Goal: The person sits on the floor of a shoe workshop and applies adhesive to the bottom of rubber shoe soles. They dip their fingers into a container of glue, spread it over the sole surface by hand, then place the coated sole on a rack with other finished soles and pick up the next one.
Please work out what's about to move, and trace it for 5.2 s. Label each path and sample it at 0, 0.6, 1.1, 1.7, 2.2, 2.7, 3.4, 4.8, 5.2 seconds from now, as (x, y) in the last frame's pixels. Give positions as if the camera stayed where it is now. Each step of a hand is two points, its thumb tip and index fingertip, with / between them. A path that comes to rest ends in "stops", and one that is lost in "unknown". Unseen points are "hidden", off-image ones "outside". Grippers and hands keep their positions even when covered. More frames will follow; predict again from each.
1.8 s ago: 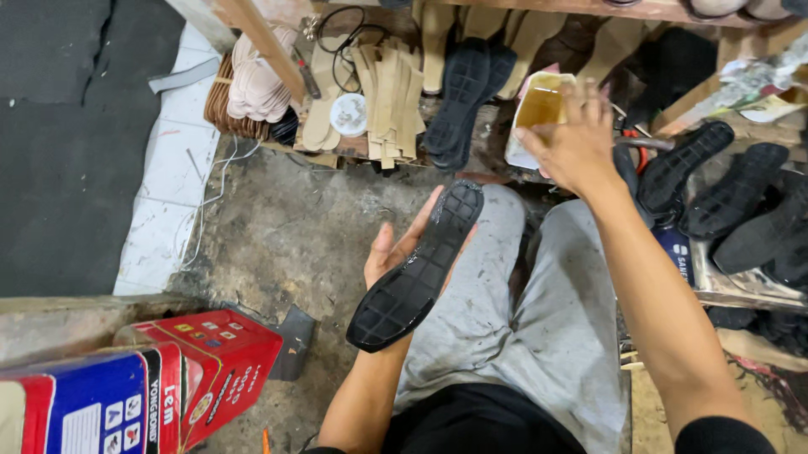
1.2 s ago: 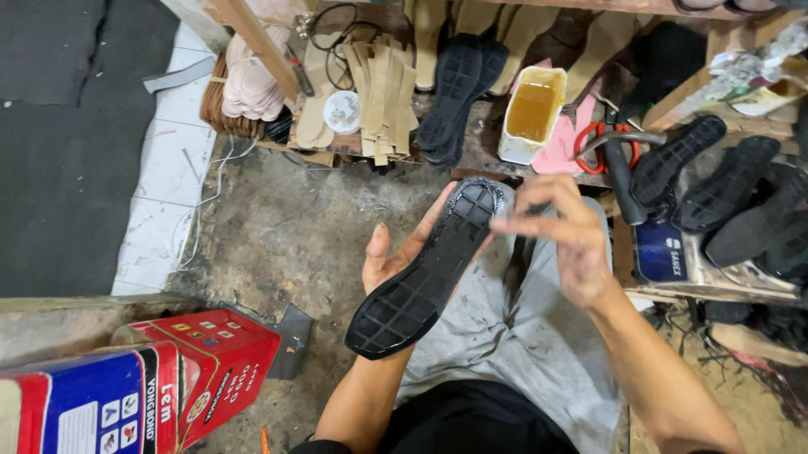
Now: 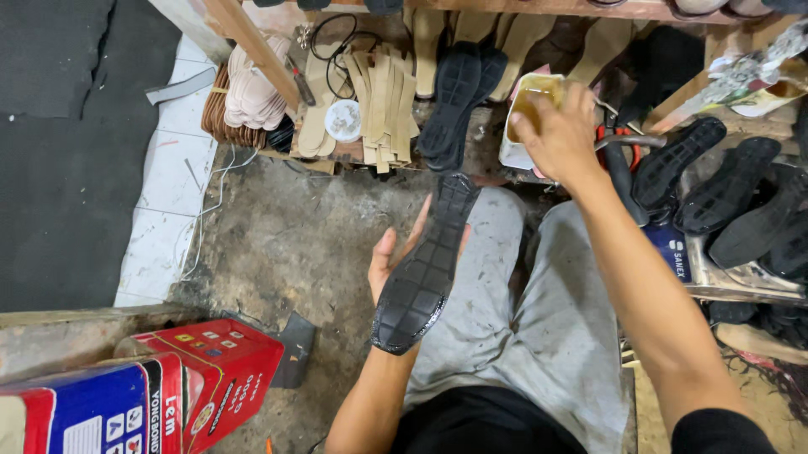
black rubber shoe sole: (425, 265) (448, 253) (449, 244) (447, 225) (454, 232) (441, 231) (460, 219) (651, 337) (651, 337)
left hand: (391, 230)/(434, 196) (388, 225)/(458, 190) (389, 219)/(460, 183) (388, 205)/(455, 162) (399, 207)/(469, 171) (390, 210)/(448, 174) (413, 201)/(473, 171) (444, 210)/(447, 189) (429, 158)/(419, 126)
right hand: (515, 119)/(525, 105) (560, 251)/(492, 208) (525, 314)/(481, 258) (506, 364)/(460, 305) (571, 184)/(576, 145) (529, 142)/(532, 147) (477, 323)/(469, 267) (651, 378)/(653, 388) (624, 368)/(654, 369)

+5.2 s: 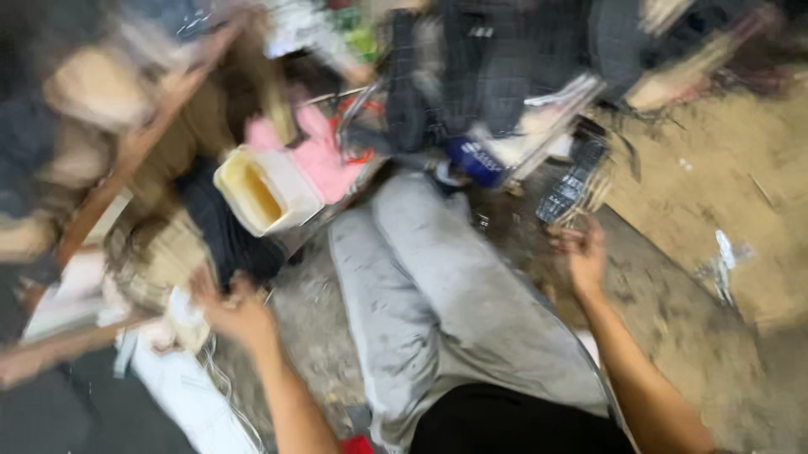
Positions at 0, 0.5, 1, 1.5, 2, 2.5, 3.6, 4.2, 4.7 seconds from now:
black rubber shoe sole: (217, 227) (197, 230) (262, 375) (230, 329) (214, 322) (199, 335) (249, 407) (286, 390) (278, 383)
left hand: (242, 275)/(206, 267) (230, 256)/(191, 260) (212, 391)/(211, 345) (199, 365)/(196, 308) (184, 351)/(185, 302) (176, 379)/(164, 315) (225, 443)/(218, 331) (262, 426)/(259, 329) (262, 403)/(255, 345)
right hand: (566, 227)/(590, 202) (411, 181)/(406, 136) (282, 209)/(268, 175) (284, 344)/(267, 301) (344, 412)/(299, 355) (329, 438)/(298, 364) (243, 249)/(275, 232) (310, 336)/(275, 300) (307, 392)/(277, 328)

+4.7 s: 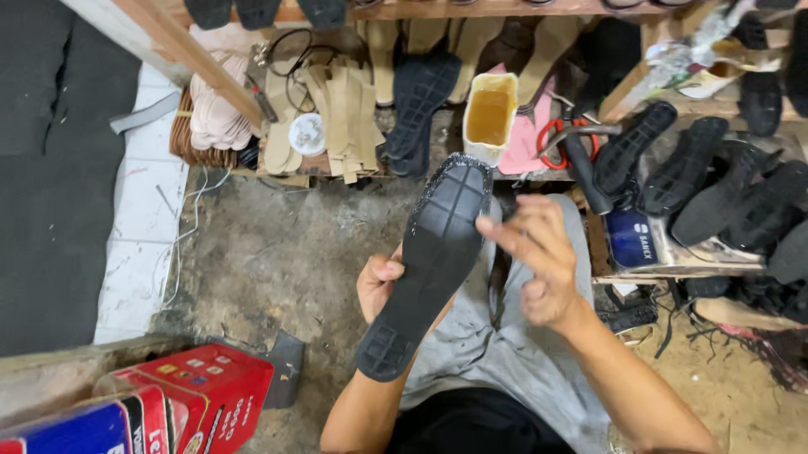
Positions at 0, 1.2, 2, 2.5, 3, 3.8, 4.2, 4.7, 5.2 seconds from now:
black rubber shoe sole: (428, 266) (434, 226) (407, 220) (452, 201) (447, 188) (350, 222) (403, 266) (412, 277) (421, 277)
left hand: (391, 269)/(435, 225) (397, 256)/(422, 191) (376, 246)/(396, 189) (407, 238)/(435, 173) (409, 227)/(434, 156) (377, 260)/(326, 203) (370, 235)/(415, 189) (363, 230)/(428, 193) (366, 236)/(438, 194)
right hand: (526, 292)/(483, 229) (514, 273)/(463, 228) (476, 138)/(489, 122) (528, 269)/(467, 216) (511, 333)/(459, 282) (485, 289)/(489, 216) (475, 140)/(487, 100) (553, 216)/(481, 192) (511, 284)/(468, 226)

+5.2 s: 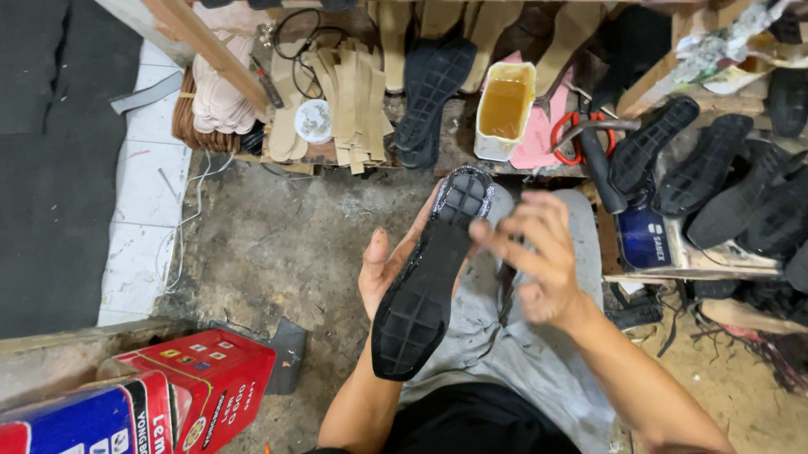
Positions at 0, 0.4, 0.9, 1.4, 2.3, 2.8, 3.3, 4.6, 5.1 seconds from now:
black rubber shoe sole: (431, 274) (415, 268) (411, 244) (443, 246) (414, 226) (432, 226) (453, 235) (641, 338) (601, 389)
left hand: (375, 230)/(450, 188) (383, 219)/(427, 189) (369, 241)/(419, 181) (392, 247)/(450, 183) (372, 211)/(421, 165) (383, 205)/(438, 168) (390, 203)/(456, 171) (609, 303)/(643, 281) (511, 265)/(512, 236)
right hand: (525, 285)/(480, 222) (501, 226)/(477, 203) (514, 147)/(515, 150) (531, 289)/(474, 240) (502, 146)/(507, 129) (546, 144)/(503, 137) (523, 243)/(474, 198) (643, 370)/(701, 336) (627, 383)/(641, 392)

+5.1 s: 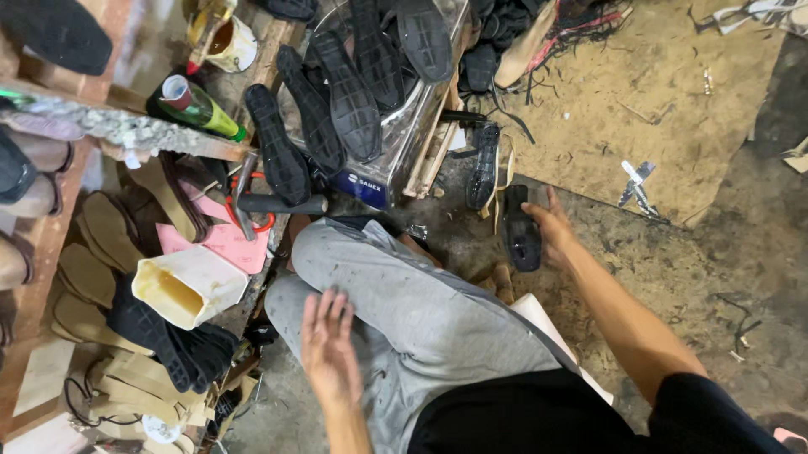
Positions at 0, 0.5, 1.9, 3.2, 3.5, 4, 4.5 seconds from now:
black rubber shoe sole: (520, 228) (518, 173) (461, 217) stops
black rubber shoe sole: (164, 338) (164, 338) (125, 352) (164, 444) (160, 437) (161, 440) outside
left hand: (322, 327)/(313, 293) (298, 373)/(288, 348) (169, 356)/(135, 376) outside/(148, 393) outside/(140, 390) outside/(135, 411) outside/(151, 444)
right hand: (522, 204)/(545, 182) (515, 169)/(535, 163) (339, 253)/(320, 236) (240, 403)/(209, 388) (263, 437)/(234, 400) outside/(254, 433) (251, 362)/(199, 305)

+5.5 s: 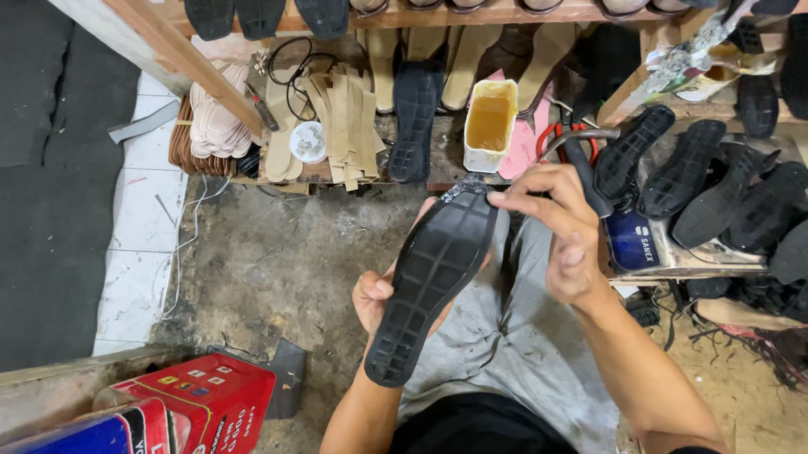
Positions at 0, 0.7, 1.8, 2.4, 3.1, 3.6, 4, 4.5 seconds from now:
black rubber shoe sole: (433, 281) (411, 268) (452, 237) (449, 210) (366, 201) (401, 266) (403, 283) (419, 284)
left hand: (383, 287)/(436, 203) (373, 262)/(410, 232) (402, 258)/(441, 200) (407, 231)/(440, 167) (379, 244)/(321, 174) (376, 232)/(423, 192) (362, 246)/(416, 199) (369, 244)/(439, 202)
right hand: (573, 255)/(498, 204) (480, 278)/(457, 239) (516, 304)/(469, 247) (500, 352)/(457, 296) (474, 342)/(453, 282) (478, 160)/(486, 115) (494, 167)/(493, 162) (523, 288)/(471, 239)

